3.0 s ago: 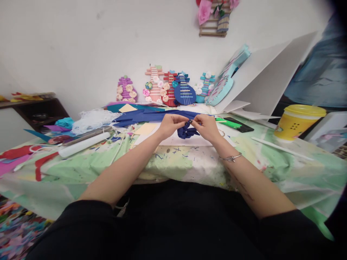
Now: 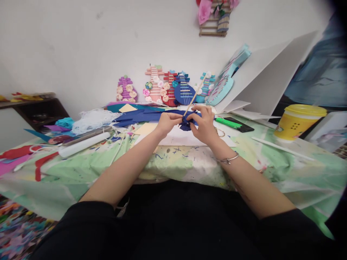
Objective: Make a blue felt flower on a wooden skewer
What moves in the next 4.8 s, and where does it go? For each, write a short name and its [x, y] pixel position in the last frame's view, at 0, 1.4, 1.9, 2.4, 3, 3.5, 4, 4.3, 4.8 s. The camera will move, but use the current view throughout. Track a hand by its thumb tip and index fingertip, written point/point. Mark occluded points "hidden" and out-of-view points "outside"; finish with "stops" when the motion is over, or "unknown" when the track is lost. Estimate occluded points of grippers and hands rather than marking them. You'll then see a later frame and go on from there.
wooden skewer: [190, 104] [188, 97] [188, 98] [189, 100] [189, 100] [196, 105] [201, 109] stops
left hand: [185, 120]/[186, 118] [186, 123]/[183, 120] [186, 124]/[184, 121] [185, 125]/[182, 121] [184, 126]/[182, 122] [185, 129]/[183, 125] [186, 131]/[185, 127] stops
right hand: [193, 122]/[187, 119] [194, 121]/[188, 122] [193, 123]/[187, 123] [192, 123]/[187, 124] [193, 121]/[190, 120] [194, 112]/[196, 111] [192, 114]/[194, 117] stops

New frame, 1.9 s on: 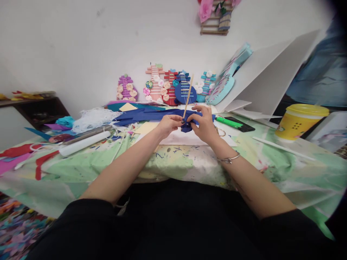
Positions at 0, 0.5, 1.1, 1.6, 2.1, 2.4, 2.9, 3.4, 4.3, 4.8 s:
wooden skewer: [189, 97] [190, 99] [190, 99] [197, 104] [202, 108] [202, 109] stops
left hand: [187, 123]/[184, 121] [186, 124]/[183, 121] [185, 125]/[182, 121] [186, 128]/[184, 124] stops
right hand: [194, 122]/[188, 122] [193, 123]/[188, 124] [193, 120]/[190, 119] [195, 112]/[197, 110] [193, 113]/[195, 116] [192, 114]/[194, 116] stops

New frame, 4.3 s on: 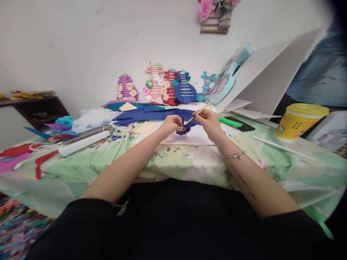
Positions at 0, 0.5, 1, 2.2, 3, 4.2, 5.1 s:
wooden skewer: [201, 110] [201, 111] [201, 111] [201, 112] [200, 113] [198, 115] [199, 118]
right hand: [192, 116]/[194, 115] [192, 116]/[193, 115] [192, 117]/[194, 114] [192, 115]/[194, 114] [194, 114]/[195, 114] [199, 111]/[199, 113] [206, 111]/[205, 111]

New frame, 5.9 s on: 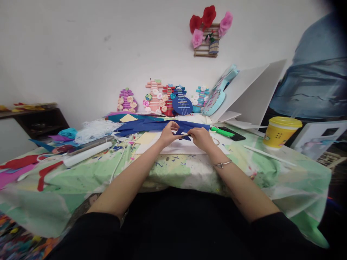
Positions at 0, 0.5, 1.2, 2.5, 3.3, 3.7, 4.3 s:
blue felt strip: [182, 137] [181, 138] [180, 141] [185, 141] stops
wooden skewer: [191, 134] [190, 134] [191, 133] [193, 128] [194, 126] [194, 128] [196, 129]
left hand: [184, 137]/[178, 129] [185, 137]/[182, 130] [181, 139]/[183, 132] [184, 143]/[184, 133] [186, 142]/[186, 139] [188, 141]/[185, 139] [187, 139]/[183, 137]

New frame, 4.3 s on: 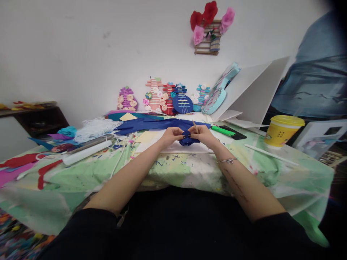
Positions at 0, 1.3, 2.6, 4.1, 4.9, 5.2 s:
left hand: [187, 138]/[184, 136] [186, 136]/[182, 133] [184, 130]/[182, 131] [186, 134]/[185, 132] [187, 133]/[185, 130] [184, 128]/[184, 130]
right hand: [189, 137]/[187, 133] [189, 134]/[190, 131] [190, 132]/[192, 129] [185, 135]/[190, 129] [189, 128]/[195, 136] [188, 128]/[194, 135]

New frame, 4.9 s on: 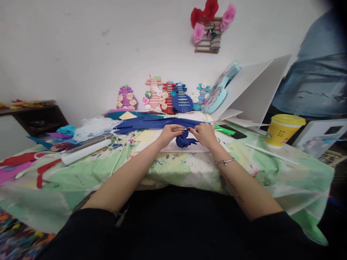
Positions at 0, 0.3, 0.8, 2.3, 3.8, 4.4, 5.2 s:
wooden skewer: [195, 129] [196, 129] [197, 127] [200, 129] [205, 128] [206, 126] [208, 126]

